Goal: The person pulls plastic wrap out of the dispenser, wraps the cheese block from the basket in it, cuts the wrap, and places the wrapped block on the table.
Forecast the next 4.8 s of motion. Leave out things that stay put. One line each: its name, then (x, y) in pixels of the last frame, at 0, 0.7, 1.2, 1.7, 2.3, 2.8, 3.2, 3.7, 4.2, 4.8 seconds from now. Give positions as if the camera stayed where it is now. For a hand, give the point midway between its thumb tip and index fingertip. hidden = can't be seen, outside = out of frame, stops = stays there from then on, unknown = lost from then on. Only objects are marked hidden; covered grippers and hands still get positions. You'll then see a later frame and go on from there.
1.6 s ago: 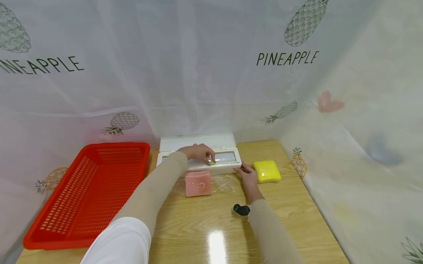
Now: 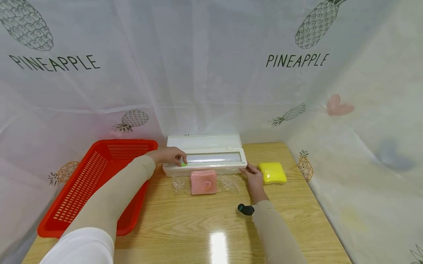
green slide cutter: (183, 164) (172, 165) (167, 165) stops
left hand: (184, 167) (172, 168) (166, 168) (173, 164) (195, 169) stops
right hand: (245, 166) (245, 166) (245, 166) (245, 166) (245, 166) (245, 166) (248, 164) (217, 163) (204, 174) (204, 176)

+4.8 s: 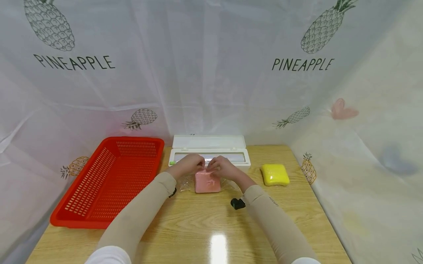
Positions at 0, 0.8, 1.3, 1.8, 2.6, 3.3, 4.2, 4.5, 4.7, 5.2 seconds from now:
pink cheese block: (208, 183) (208, 183) (208, 183) (209, 185) (211, 186) (215, 185) (215, 192) (213, 200) (213, 203) (213, 204)
clear plastic wrap sheet: (208, 181) (209, 181) (208, 183) (209, 186) (209, 188) (217, 186) (214, 194) (213, 201) stops
left hand: (202, 170) (204, 173) (204, 178) (204, 184) (207, 187) (212, 185) (207, 193) (205, 202) (204, 203) (204, 206)
right hand: (209, 174) (213, 175) (212, 177) (213, 184) (217, 192) (223, 202) (223, 197) (221, 201) (220, 202) (224, 208)

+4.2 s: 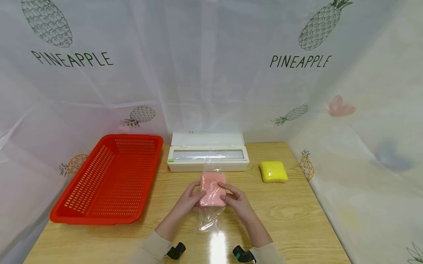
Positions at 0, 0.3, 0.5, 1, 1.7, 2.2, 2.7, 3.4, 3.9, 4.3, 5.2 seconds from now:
pink cheese block: (213, 189) (211, 197) stops
clear plastic wrap sheet: (212, 191) (211, 199) (211, 201) (211, 202) (210, 203) (210, 204) (210, 203) (210, 203) (210, 202) (209, 198) (210, 194)
left hand: (206, 190) (203, 199) (202, 200) (202, 203) (197, 217) (196, 235) (197, 241) (199, 241) (203, 236) (203, 223) (202, 201)
right hand: (221, 194) (219, 198) (218, 199) (222, 205) (225, 224) (222, 238) (222, 241) (220, 240) (219, 232) (220, 221) (219, 199)

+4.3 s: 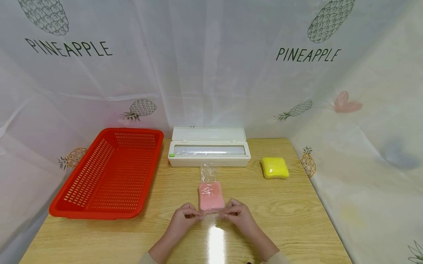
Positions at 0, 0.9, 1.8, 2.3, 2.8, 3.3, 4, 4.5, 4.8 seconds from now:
pink cheese block: (211, 197) (211, 196) (211, 198) (211, 198) (211, 198) (211, 198) (211, 199) (217, 190) (219, 186)
clear plastic wrap sheet: (211, 195) (211, 190) (211, 192) (211, 192) (211, 192) (211, 193) (211, 193) (220, 184) (223, 181)
left hand: (204, 220) (203, 197) (203, 201) (204, 199) (199, 201) (203, 202) (204, 200) (203, 190) (209, 193)
right hand: (221, 218) (220, 195) (220, 198) (219, 197) (223, 199) (220, 200) (218, 199) (225, 195) (225, 192)

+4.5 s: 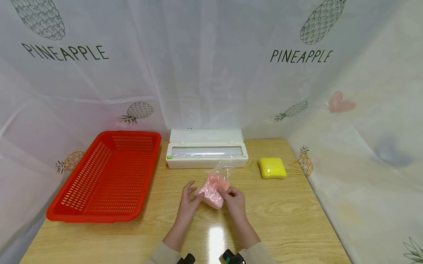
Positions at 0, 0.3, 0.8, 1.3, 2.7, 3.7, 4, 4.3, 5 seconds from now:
pink cheese block: (215, 191) (217, 187) (202, 178) (202, 185) (208, 188) stops
clear plastic wrap sheet: (217, 185) (221, 181) (209, 177) (208, 193) (209, 198) (208, 203) (209, 202) (208, 202) (209, 194)
left hand: (201, 191) (206, 194) (195, 180) (198, 179) (196, 188) (201, 218) (204, 226) (205, 226) (205, 216)
right hand: (222, 196) (222, 193) (215, 198) (225, 184) (216, 189) (218, 222) (219, 225) (220, 225) (220, 213)

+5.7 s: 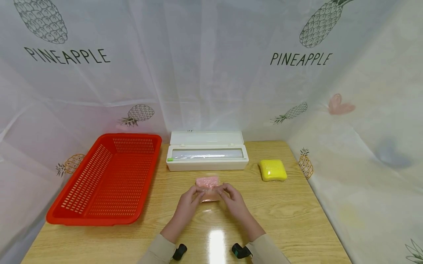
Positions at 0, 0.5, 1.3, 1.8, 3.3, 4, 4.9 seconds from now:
left hand: (205, 196) (202, 185) (201, 184) (203, 185) (195, 183) (193, 180) (202, 187)
right hand: (218, 194) (217, 184) (217, 184) (215, 186) (216, 185) (212, 189) (215, 187)

